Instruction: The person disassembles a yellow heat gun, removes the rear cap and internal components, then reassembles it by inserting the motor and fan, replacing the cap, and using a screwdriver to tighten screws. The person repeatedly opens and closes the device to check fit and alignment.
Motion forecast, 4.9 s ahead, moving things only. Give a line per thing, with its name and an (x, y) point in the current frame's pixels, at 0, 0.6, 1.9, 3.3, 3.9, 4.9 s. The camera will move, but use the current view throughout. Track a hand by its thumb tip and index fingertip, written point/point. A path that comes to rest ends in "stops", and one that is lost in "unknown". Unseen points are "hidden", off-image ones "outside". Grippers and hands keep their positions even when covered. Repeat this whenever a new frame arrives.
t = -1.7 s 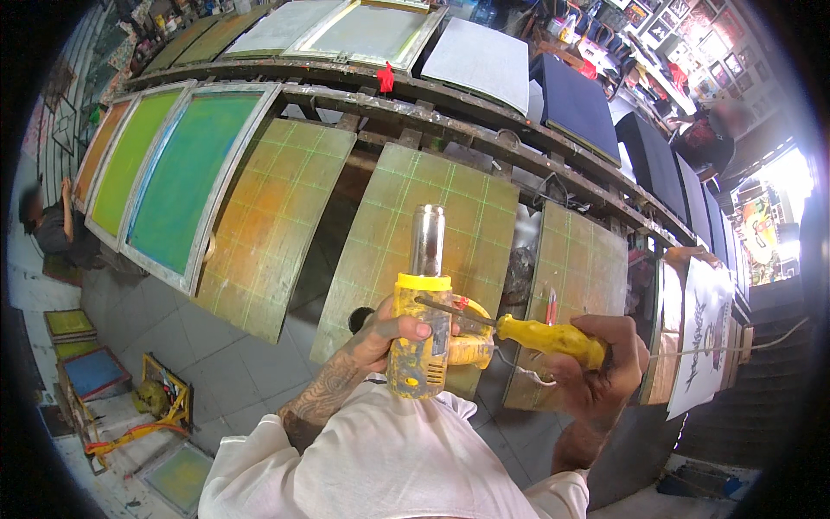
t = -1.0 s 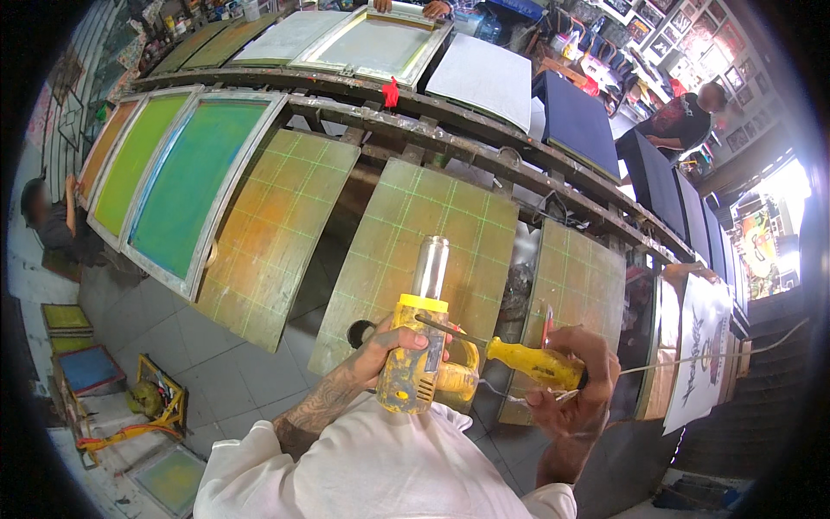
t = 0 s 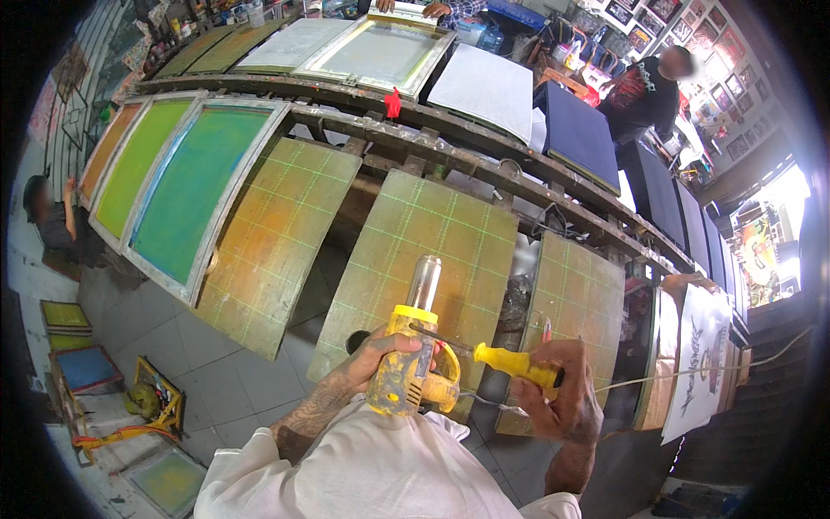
yellow heat gun: (403, 361) (403, 362) (405, 357) (352, 356) (354, 353) (363, 341)
yellow-handled screwdriver: (489, 356) (489, 355) (496, 372) (483, 325) (459, 333) (459, 333)
left hand: (417, 340)/(431, 335) (412, 328)/(432, 337) (434, 334)/(428, 327) (332, 320)/(373, 329) (333, 319)/(378, 322) (341, 299)/(392, 303)
right hand: (511, 382)/(538, 350) (510, 373)/(527, 353) (502, 390)/(514, 381) (479, 332)/(488, 328) (403, 323)/(402, 317) (384, 387)/(389, 380)

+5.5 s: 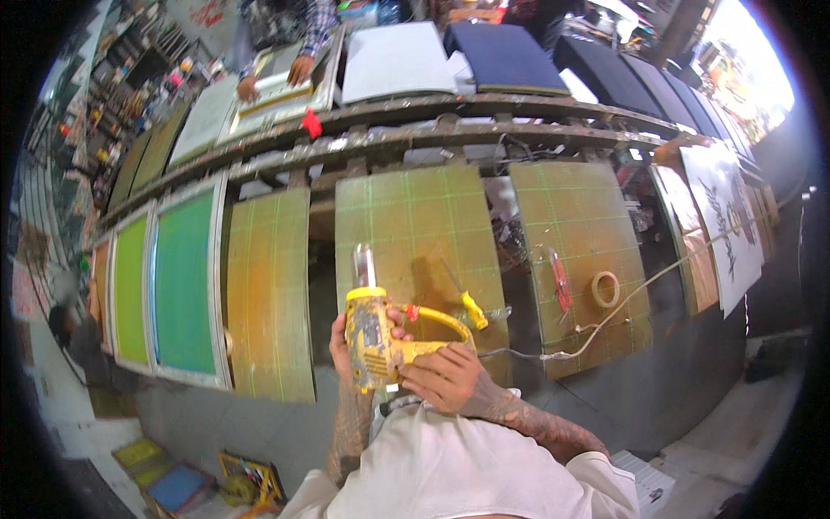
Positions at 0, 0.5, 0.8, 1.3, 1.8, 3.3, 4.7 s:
yellow heat gun: (371, 339) (363, 332) (369, 322) (378, 318) (373, 322) (354, 304) (357, 239)
yellow-handled screwdriver: (467, 300) (467, 300) (467, 300) (472, 282) (463, 342) hidden hidden
left hand: (338, 312)/(383, 297) (331, 306)/(379, 292) (336, 295)/(387, 281) (348, 291)/(392, 280) (341, 295)/(387, 281) (331, 291)/(362, 275) (324, 308)/(356, 292)
right hand: (412, 385)/(406, 369) (406, 384)/(400, 366) (486, 296)/(488, 287) (485, 300)/(492, 287) (491, 351)/(499, 335) (387, 305)/(406, 275) (397, 312)/(385, 278)

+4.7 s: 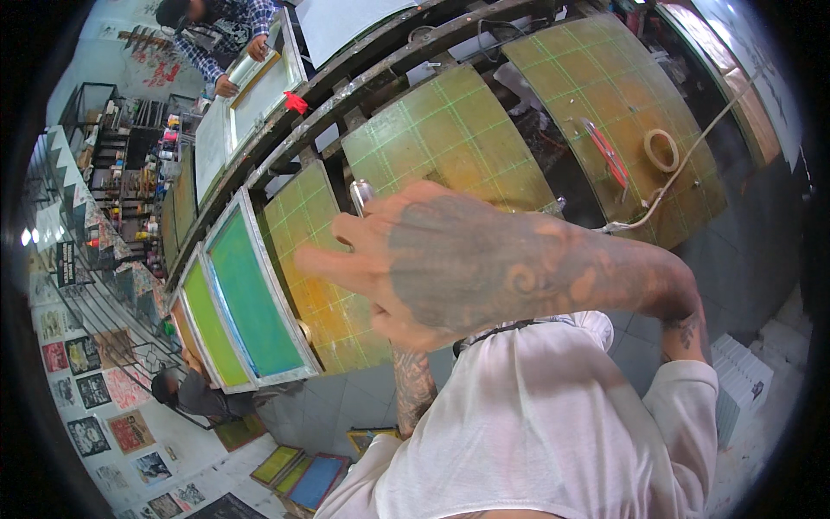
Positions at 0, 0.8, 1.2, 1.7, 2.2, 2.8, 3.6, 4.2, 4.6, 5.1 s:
yellow heat gun: (363, 197) (415, 282) (426, 276) (422, 261) (423, 271) (425, 318) (403, 350) (399, 333) (389, 322) (448, 275)
yellow-handled screwdriver: hidden (480, 320) (532, 310) (538, 298) (538, 303) (546, 210) (473, 195) stops
left hand: (356, 280)/(384, 251) (380, 251)/(427, 240) (401, 231)/(445, 229) (395, 214)/(442, 211) (389, 226)/(438, 221) (383, 303)/(434, 272) (366, 347)/(399, 314) (353, 323)/(399, 282) (343, 311)/(389, 272) (398, 260)/(448, 235)
right hand: (375, 290)/(349, 256) (524, 330)/(526, 327) (566, 309)/(564, 298) (568, 300)/(573, 291) (569, 300)/(566, 294) (551, 226)/(554, 215) (492, 250)/(483, 236) (491, 274)/(482, 267) (483, 251)/(479, 244) (462, 334)/(458, 325)

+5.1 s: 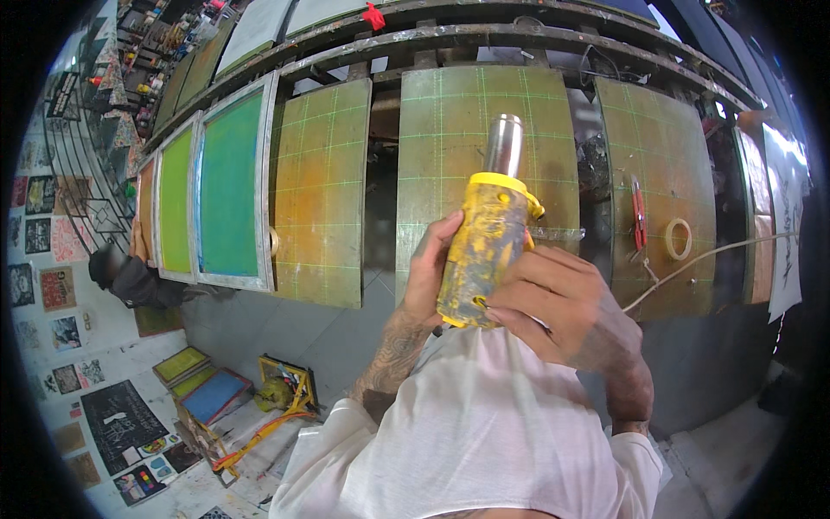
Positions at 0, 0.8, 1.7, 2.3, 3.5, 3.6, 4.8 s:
yellow heat gun: (486, 249) (543, 262) (541, 274) (539, 257) (459, 212) stops
yellow-handled screwdriver: (514, 186) (514, 186) (514, 186) (514, 186) (560, 276) (551, 281) (521, 307)
left hand: (447, 213)/(500, 212) (522, 214)/(560, 222) (492, 205)/(557, 221) (536, 299)/(513, 231) (443, 244)/(428, 214) (446, 244)/(429, 214) (466, 257)/(430, 209)
right hand: (501, 315)/(505, 305) (546, 339)/(549, 316) (537, 352)/(508, 250) (539, 305)/(516, 229) (630, 299)/(636, 268) (619, 305)/(624, 273) (566, 355)/(588, 314)

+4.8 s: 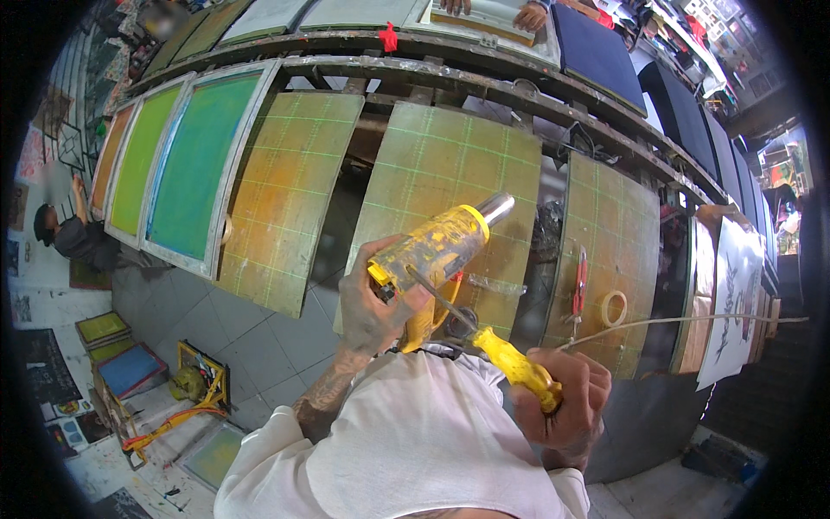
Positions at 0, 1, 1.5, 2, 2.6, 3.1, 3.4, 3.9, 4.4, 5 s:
yellow heat gun: (433, 252) (442, 249) (438, 231) (437, 232) (465, 264) (474, 265) (463, 268) (456, 274) (447, 272) (431, 263)
yellow-handled screwdriver: (488, 340) (511, 323) (503, 311) (497, 317) (525, 346) (540, 344) (518, 346) (516, 340) (496, 341) (522, 321)
left hand: (431, 289)/(403, 239) (423, 268)/(406, 221) (422, 264)/(402, 213) (421, 266)/(404, 213) (459, 297)/(459, 246) (468, 296)/(466, 245) (462, 295)/(461, 246) (455, 297)/(451, 252) (445, 297)/(439, 254) (426, 290)/(410, 242)
right hand: (511, 388)/(534, 357) (500, 362)/(543, 327) (497, 361)/(537, 336) (488, 369)/(526, 348) (521, 363)/(529, 356) (529, 348)/(540, 342) (508, 357)/(519, 348) (501, 353)/(513, 349) (481, 353)/(490, 350) (508, 331)/(512, 329)

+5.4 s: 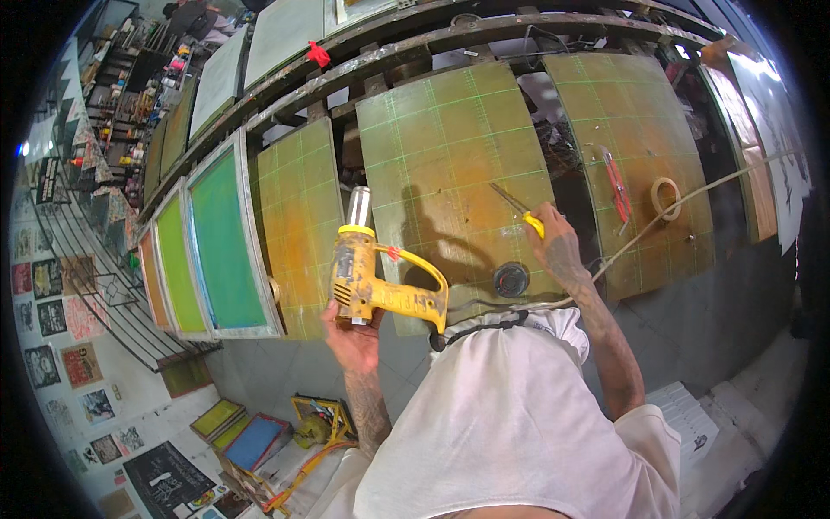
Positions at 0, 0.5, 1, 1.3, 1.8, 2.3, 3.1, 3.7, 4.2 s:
yellow heat gun: (357, 272) (351, 301) (377, 286) (381, 278) (386, 269) stops
left hand: (329, 304)/(342, 282) (331, 340)/(351, 297) (354, 334)/(371, 294) (358, 322)/(375, 283) (362, 314)/(381, 273) (368, 320)/(384, 276) stops
right hand: (531, 227)/(537, 218) (475, 277)/(469, 266) (480, 282)/(471, 279) (506, 253)/(502, 247) (494, 306)/(489, 296) (492, 310)/(489, 304) (502, 302)/(502, 301) (503, 303)/(506, 303) (502, 304)/(507, 296)

